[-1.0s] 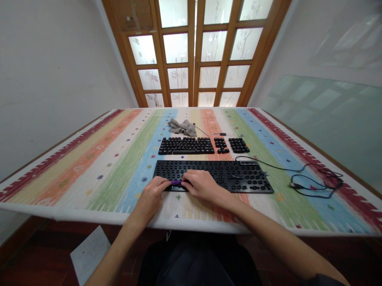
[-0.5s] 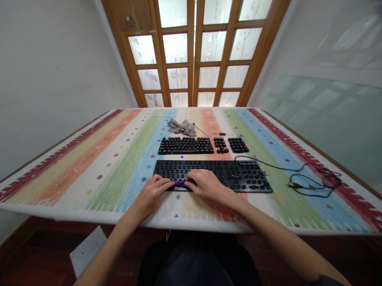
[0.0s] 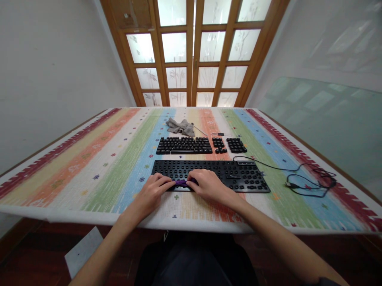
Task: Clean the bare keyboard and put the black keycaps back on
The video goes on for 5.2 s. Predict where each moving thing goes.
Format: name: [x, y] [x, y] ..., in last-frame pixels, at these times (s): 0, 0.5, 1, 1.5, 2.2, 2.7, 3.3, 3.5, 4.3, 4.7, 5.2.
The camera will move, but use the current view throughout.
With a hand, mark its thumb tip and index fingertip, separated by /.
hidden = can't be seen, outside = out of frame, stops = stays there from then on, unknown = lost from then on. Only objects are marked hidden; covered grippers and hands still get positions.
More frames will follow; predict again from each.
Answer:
purple cloth: [181, 184] [190, 183] [198, 184] [207, 184] [209, 184] [212, 184] [215, 184] [218, 183] [223, 183] stops
left hand: [161, 187]/[177, 184] [183, 188]/[185, 185] [187, 187]/[192, 186] [191, 188]/[201, 186] [196, 190]/[205, 186] [201, 193]/[208, 186] [207, 189]/[209, 187] [208, 189]/[213, 184] [206, 187]/[213, 186] [205, 188]/[215, 185] [215, 182]/[219, 183]
right hand: [188, 183]/[189, 184] [196, 184]/[197, 184] [203, 184]/[204, 184] [212, 183]/[212, 184] [215, 183]/[215, 184] [218, 183]/[217, 185] [220, 184]/[220, 185] [223, 184]/[223, 186] [230, 184]/[228, 186] [231, 184]/[229, 186] [225, 184]/[223, 184]

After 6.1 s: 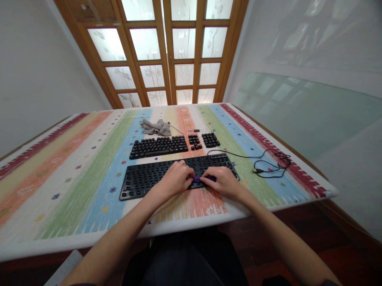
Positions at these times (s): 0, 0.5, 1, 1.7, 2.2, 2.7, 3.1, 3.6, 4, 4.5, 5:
purple cloth: [199, 179] [201, 179] [204, 178] [205, 178] [207, 177] [208, 176] [212, 175] [215, 176] [216, 176] [219, 175] [226, 173]
left hand: [191, 179]/[193, 182] [195, 179]/[195, 181] [197, 179]/[195, 180] [198, 179]/[198, 179] [202, 179]/[199, 179] [200, 178]/[200, 180] [203, 177]/[201, 178] [207, 177]/[205, 177] [208, 177]/[206, 177] [209, 176]/[208, 178] [216, 175]/[215, 177]
right hand: [201, 179]/[202, 181] [203, 178]/[206, 181] [206, 177]/[209, 182] [208, 177]/[211, 181] [210, 176]/[212, 180] [214, 176]/[213, 178] [217, 175]/[217, 177] [221, 175]/[221, 178] [222, 175]/[222, 178] [222, 173]/[222, 176] [228, 172]/[228, 174]

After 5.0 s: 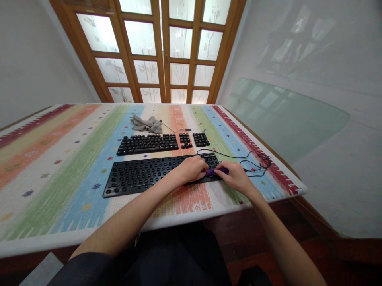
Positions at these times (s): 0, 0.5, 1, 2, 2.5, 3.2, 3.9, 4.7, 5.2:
purple cloth: [213, 172] [218, 170] [220, 171] [228, 168] [230, 167] [231, 167] [214, 165] [101, 117] [103, 120]
left hand: [204, 173]/[202, 175] [208, 172]/[207, 174] [209, 172]/[208, 174] [216, 171]/[215, 173] [220, 170]/[218, 173] [222, 172]/[221, 174] [209, 170]/[206, 169] [97, 118]/[99, 115] [104, 115]/[104, 115]
right hand: [215, 170]/[215, 173] [218, 167]/[218, 169] [220, 170]/[219, 166] [226, 167]/[229, 169] [226, 165]/[230, 168] [226, 165]/[231, 168] [210, 166]/[209, 167] [205, 176]/[202, 165] [205, 177]/[200, 164]

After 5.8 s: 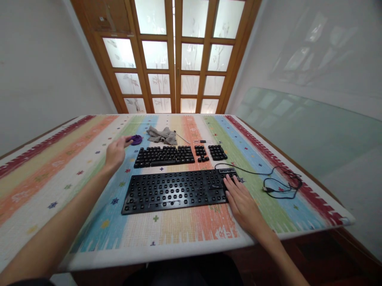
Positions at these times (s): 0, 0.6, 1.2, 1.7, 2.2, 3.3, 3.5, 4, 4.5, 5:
left hand: [125, 139]/[132, 140] [179, 200]/[179, 179] [175, 202]/[178, 180] [161, 197]/[162, 174] [162, 197]/[162, 174] [163, 198]/[162, 174] [163, 198]/[162, 174] [163, 197]/[160, 172] [136, 158]/[135, 152] [123, 152]/[125, 153]
right hand: [227, 194]/[222, 179] [186, 198]/[182, 180] [189, 201]/[184, 182] [206, 187]/[202, 171] [205, 188]/[202, 171] unknown

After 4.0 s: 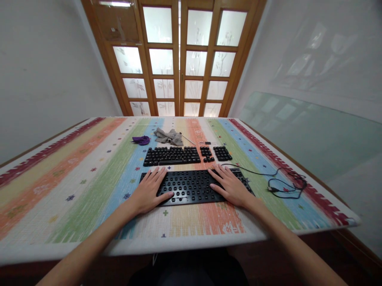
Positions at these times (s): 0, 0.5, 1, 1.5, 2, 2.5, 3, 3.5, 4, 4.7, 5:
black keycap: hidden hidden hidden hidden hidden hidden [149, 147] [146, 146] [143, 160] [143, 170] [143, 171]
left hand: [171, 193]/[168, 170] [147, 156]/[145, 150] [134, 151]/[135, 152] [134, 153]/[133, 162] [132, 154]/[137, 152] [134, 152]/[139, 151] [135, 151]/[141, 152] [134, 154]/[138, 151] [142, 162]/[144, 161] [143, 174]/[144, 172] [143, 175]/[143, 174]
right hand: [211, 186]/[207, 171] [210, 181]/[206, 170] [205, 183]/[200, 170] [199, 175]/[195, 169] [159, 150]/[158, 151] [150, 148]/[149, 149] [149, 148]/[147, 147] [146, 147]/[143, 143] [142, 160]/[147, 152] [142, 173]/[146, 163] [143, 174]/[145, 164]

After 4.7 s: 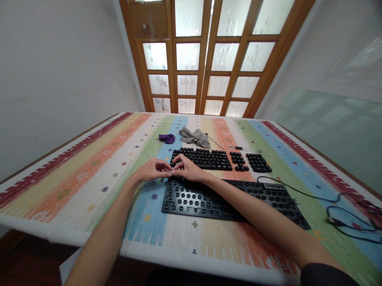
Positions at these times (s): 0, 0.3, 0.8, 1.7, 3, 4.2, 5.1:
right hand: [171, 174]/[174, 164] [171, 176]/[173, 165] [172, 181]/[172, 173] [173, 177]/[174, 178] [172, 177]/[173, 178] [172, 178]/[173, 177] [180, 176]/[176, 176]

